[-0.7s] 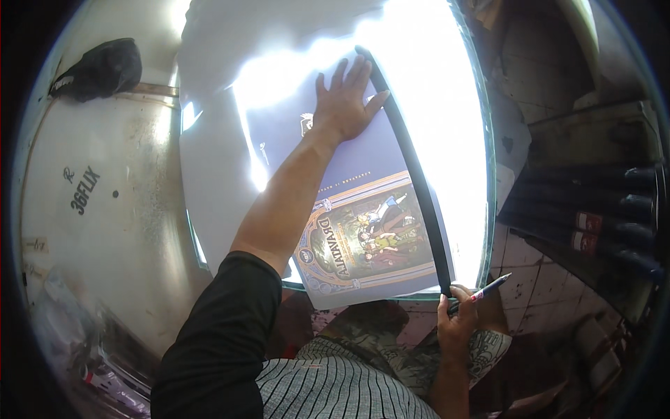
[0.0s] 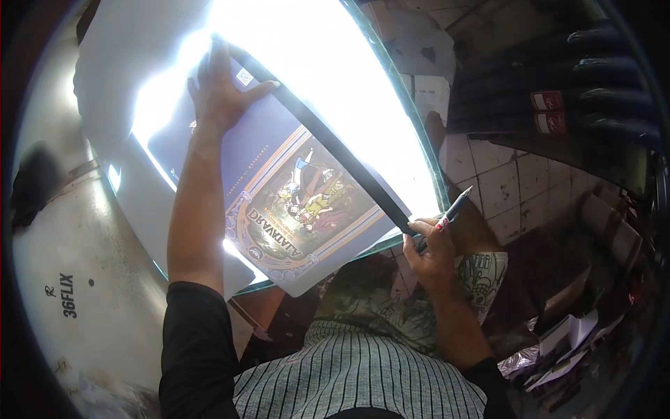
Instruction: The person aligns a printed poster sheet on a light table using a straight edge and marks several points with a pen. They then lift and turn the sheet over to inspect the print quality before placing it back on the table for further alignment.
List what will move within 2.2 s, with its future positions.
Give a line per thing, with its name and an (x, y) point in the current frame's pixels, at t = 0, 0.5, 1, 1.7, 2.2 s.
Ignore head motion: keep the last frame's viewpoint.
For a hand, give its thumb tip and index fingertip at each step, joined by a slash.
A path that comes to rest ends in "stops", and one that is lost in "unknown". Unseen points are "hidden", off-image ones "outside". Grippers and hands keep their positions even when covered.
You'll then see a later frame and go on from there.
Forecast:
long black straight edge ruler: (327, 138) (333, 139) (315, 116) (314, 111) (312, 108)
dark pen with red band: (446, 219) (448, 216) (406, 63) (237, 9) (236, 7)
left hand: (275, 83)/(224, 38) (278, 86)/(225, 35) (287, 95)/(228, 43) unknown
right hand: (407, 235)/(413, 221) (409, 234)/(416, 218) (419, 69)/(406, 46) (225, 8)/(230, 7) (225, 7)/(230, 6)

